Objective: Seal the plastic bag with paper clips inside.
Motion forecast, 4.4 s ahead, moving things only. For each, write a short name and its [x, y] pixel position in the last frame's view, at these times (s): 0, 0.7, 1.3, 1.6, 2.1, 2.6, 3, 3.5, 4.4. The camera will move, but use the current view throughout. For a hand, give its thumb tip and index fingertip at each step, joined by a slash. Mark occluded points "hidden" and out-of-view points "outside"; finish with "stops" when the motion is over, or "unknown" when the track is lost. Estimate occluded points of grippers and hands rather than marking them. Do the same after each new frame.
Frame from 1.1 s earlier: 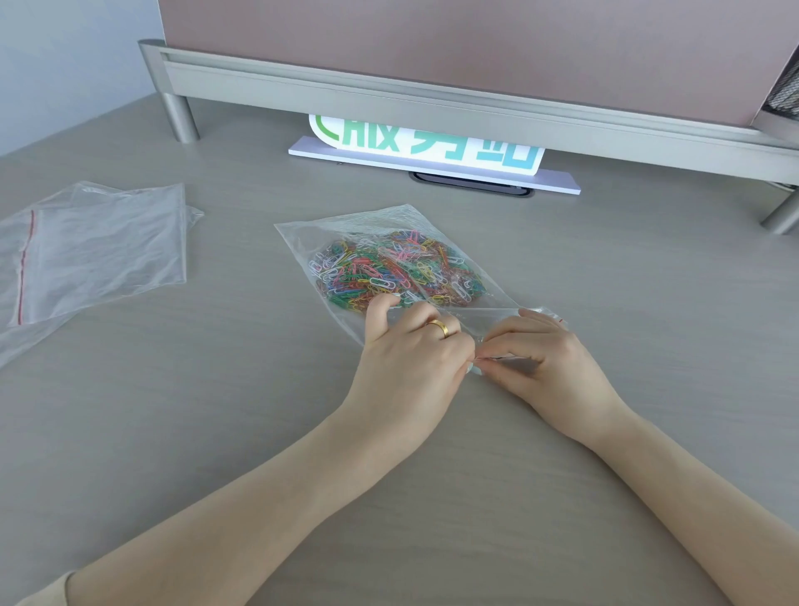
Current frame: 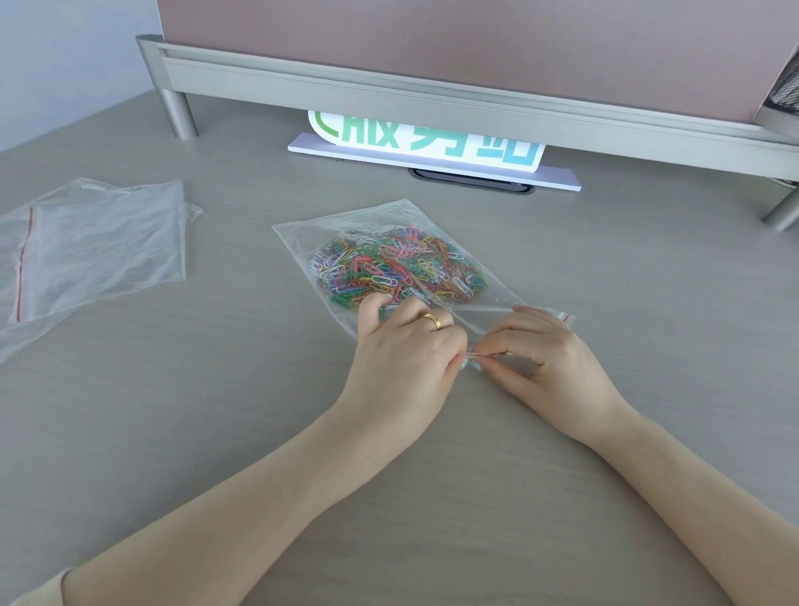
clear zip bag of colorful paper clips: [408, 275] [410, 273] [408, 272] [410, 273] [410, 274] [413, 274] [414, 274] [402, 261] [512, 134]
left hand: [445, 338]/[440, 361] [446, 329]/[437, 352] [440, 327]/[434, 350] [459, 332]/[443, 351] [450, 336]/[443, 360] [465, 330]/[444, 362] [475, 347]/[444, 372] [432, 296]/[450, 313] [420, 88]/[474, 98]
right hand: [479, 347]/[474, 354] [482, 346]/[475, 347] [485, 342]/[479, 345] [481, 341]/[473, 344] [482, 343]/[477, 349] [491, 345]/[481, 344] [487, 344]/[483, 353] [501, 341]/[563, 237] [598, 106]/[603, 115]

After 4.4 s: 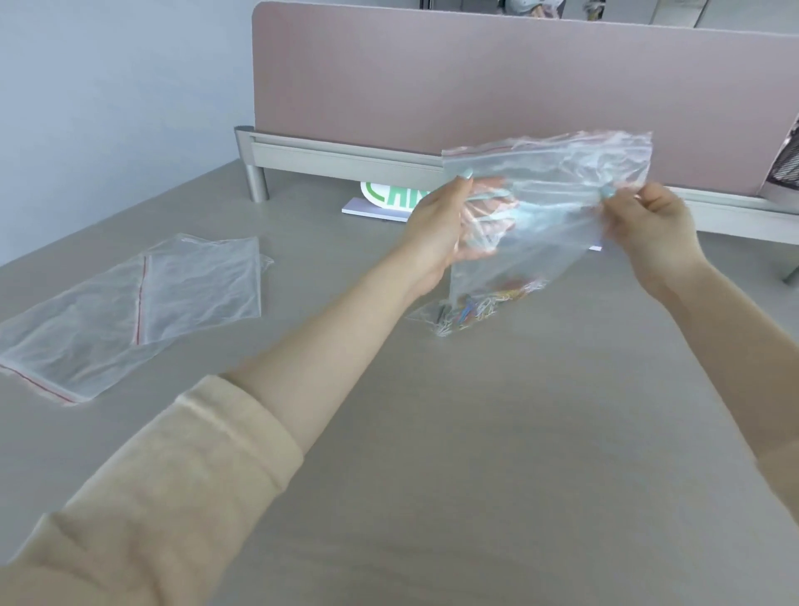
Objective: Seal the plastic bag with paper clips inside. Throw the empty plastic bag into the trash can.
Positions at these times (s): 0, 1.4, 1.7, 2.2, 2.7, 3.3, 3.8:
clear zip bag of colorful paper clips: [531, 225] [353, 336] [353, 336] hidden hidden hidden hidden
bunch of empty clear zip bags: [140, 306] [99, 334] outside outside outside outside outside
left hand: [461, 178]/[503, 186] [106, 328]/[84, 314] [62, 352]/[42, 353] outside outside outside outside
right hand: [605, 189]/[608, 198] [243, 294]/[261, 301] [173, 320]/[190, 328] outside outside outside outside

